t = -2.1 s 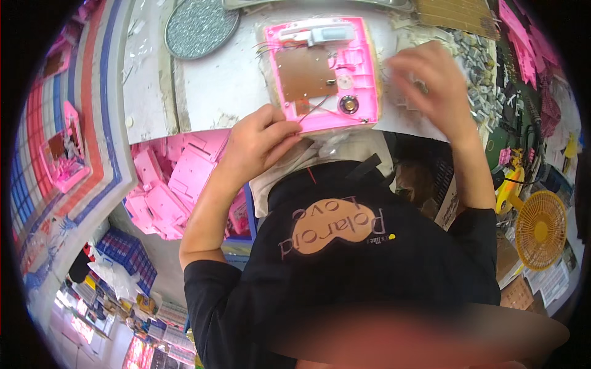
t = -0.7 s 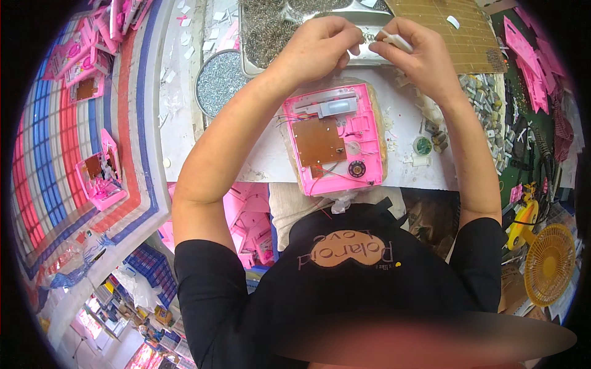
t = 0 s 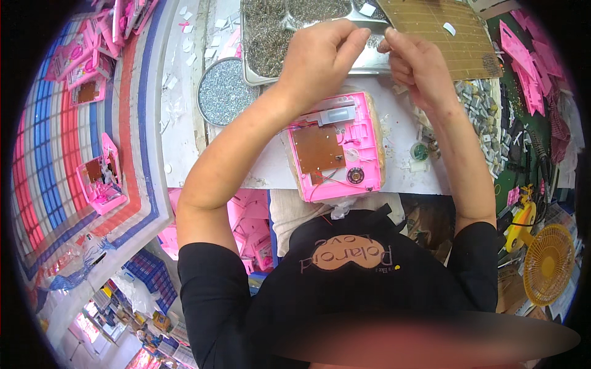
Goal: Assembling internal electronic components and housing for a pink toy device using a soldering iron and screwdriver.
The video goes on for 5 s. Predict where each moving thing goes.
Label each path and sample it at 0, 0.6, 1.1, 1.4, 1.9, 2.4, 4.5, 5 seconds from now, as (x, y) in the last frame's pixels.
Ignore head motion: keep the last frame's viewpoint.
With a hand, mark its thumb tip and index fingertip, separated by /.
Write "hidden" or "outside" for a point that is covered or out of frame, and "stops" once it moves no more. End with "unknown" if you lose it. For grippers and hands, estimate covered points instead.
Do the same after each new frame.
small white plastic latch piece: (392, 48) (389, 47) (397, 30) (390, 40) (396, 38) (403, 36) (388, 45) (396, 57)
left hand: (368, 37)/(355, 44) (351, 37)/(349, 60) (347, 32)/(342, 37) (357, 39)/(352, 59) (366, 46)/(354, 57) (368, 41)/(354, 56) (353, 38)/(356, 48) (317, 23)/(312, 17)
right hand: (387, 34)/(382, 49) (373, 50)/(375, 48) (377, 28)/(377, 31) (366, 42)/(367, 51) (366, 34)/(368, 48) (383, 37)/(376, 42) (360, 44)/(364, 51) (381, 56)/(377, 39)

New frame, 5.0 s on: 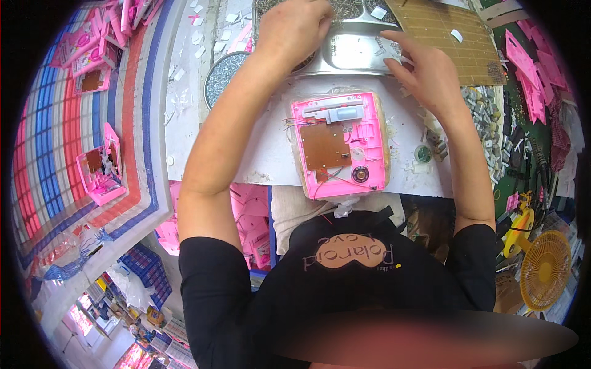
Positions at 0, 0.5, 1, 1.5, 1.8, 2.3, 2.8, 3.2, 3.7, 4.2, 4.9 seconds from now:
small white plastic latch piece: (405, 61) (408, 74) (406, 65) (402, 49) (399, 39) (398, 54) (412, 47) (401, 48) (408, 42) (403, 49) (393, 45)
left hand: (329, 23)/(325, 16) (341, 19)/(341, 16) (345, 41)/(340, 40) (366, 50)/(363, 39) (368, 46)/(361, 46) (377, 36)/(343, 60) (370, 31)/(361, 46) (375, 46)/(367, 52) (365, 42)/(358, 37) (361, 41)/(340, 66) (358, 45)/(350, 74)
right hand: (390, 58)/(388, 42) (397, 77)/(396, 63) (394, 65)/(394, 54) (382, 46)/(380, 50) (384, 40)/(377, 40) (377, 55)/(376, 44) (390, 45)/(391, 37) (381, 51)/(381, 35) (382, 38)/(385, 24) (378, 53)/(378, 47) (371, 46)/(366, 46)

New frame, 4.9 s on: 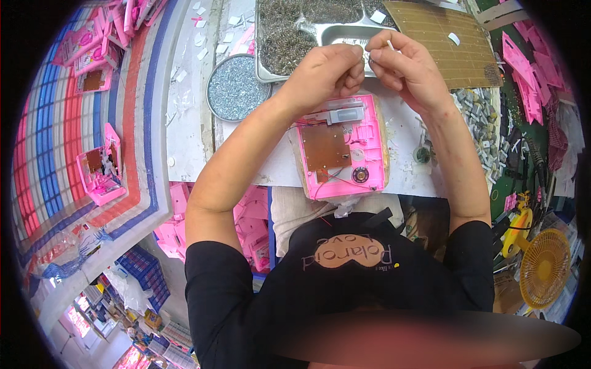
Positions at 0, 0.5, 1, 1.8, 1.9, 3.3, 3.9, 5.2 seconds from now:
small white plastic latch piece: (392, 48) (389, 46) (380, 52) (372, 173) (372, 174) (368, 156) (360, 154) hidden
left hand: (357, 48)/(350, 77) (355, 46)/(336, 74) (352, 47)/(355, 67) (354, 161)/(352, 159) (354, 162)/(353, 160) (346, 144)/(342, 140) (348, 147)/(343, 145) (428, 157)/(440, 153)
right hand: (370, 49)/(366, 49) (370, 53)/(370, 50) (374, 53)/(370, 45) (381, 171)/(363, 142) (382, 173)/(362, 144) (383, 160)/(380, 146) (368, 159)/(368, 149) (442, 162)/(440, 144)

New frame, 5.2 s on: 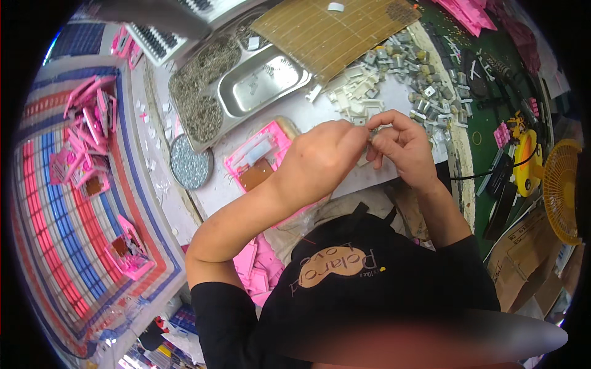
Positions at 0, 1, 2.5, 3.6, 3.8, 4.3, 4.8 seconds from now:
small silver motor: hidden (416, 139) (333, 169) (302, 201) (300, 199) (313, 151) (289, 151)
left hand: (354, 147)/(361, 138) (399, 11)/(379, 6) (306, 201)/(298, 187) (301, 205)/(291, 201) (298, 201)/(288, 199) (303, 190)/(294, 177) (261, 179)/(243, 167)
right hand: (372, 143)/(366, 125) (411, 157)/(415, 124) (339, 180)/(320, 154) (315, 206)/(296, 200) (315, 205)/(295, 201) (324, 159)/(309, 148) (301, 150)/(286, 141)

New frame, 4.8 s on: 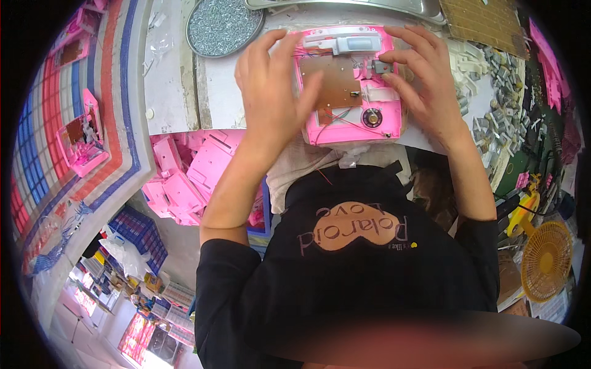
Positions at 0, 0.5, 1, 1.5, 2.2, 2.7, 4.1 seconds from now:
bunch of thin colored wires: (304, 51) (330, 70) (318, 74) (350, 67) (356, 57) (358, 61) hidden
left hand: (324, 79)/(316, 52) (329, 93)/(330, 84) (321, 95)/(323, 80) (330, 100)/(334, 78) (324, 65)/(315, 50) (345, 83)/(356, 69) (354, 70)/(358, 58)
right hand: (389, 75)/(384, 56) (389, 72)/(384, 53) (343, 68)/(315, 46) (371, 66)/(364, 57) (394, 66)/(397, 58) (389, 69)/(392, 60) (502, 106)/(508, 100)

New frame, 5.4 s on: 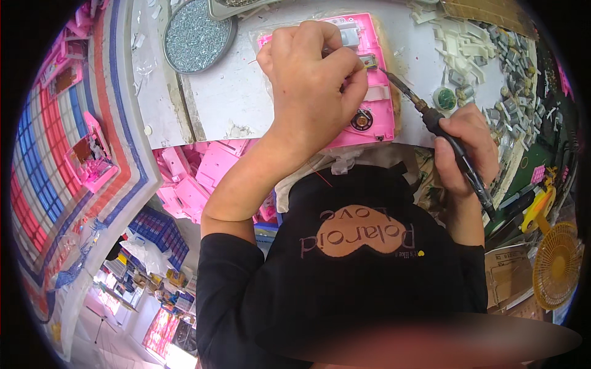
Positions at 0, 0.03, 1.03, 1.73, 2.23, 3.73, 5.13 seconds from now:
black-handled soldering iron: (443, 135) (443, 135) (448, 134) (452, 131) (445, 121) (445, 123) (454, 111)
left hand: (355, 72)/(353, 69) (355, 72)/(353, 69) (355, 71)/(353, 69) (352, 69)/(355, 59) (360, 64)/(361, 59) (359, 62)/(362, 60) (271, 84)/(265, 79)
right hand: (437, 136)/(445, 117) (436, 136)/(444, 117) (442, 139)/(453, 121) (444, 135)/(457, 117) (437, 125)/(448, 106) (436, 126)/(447, 107) (448, 118)/(459, 99)

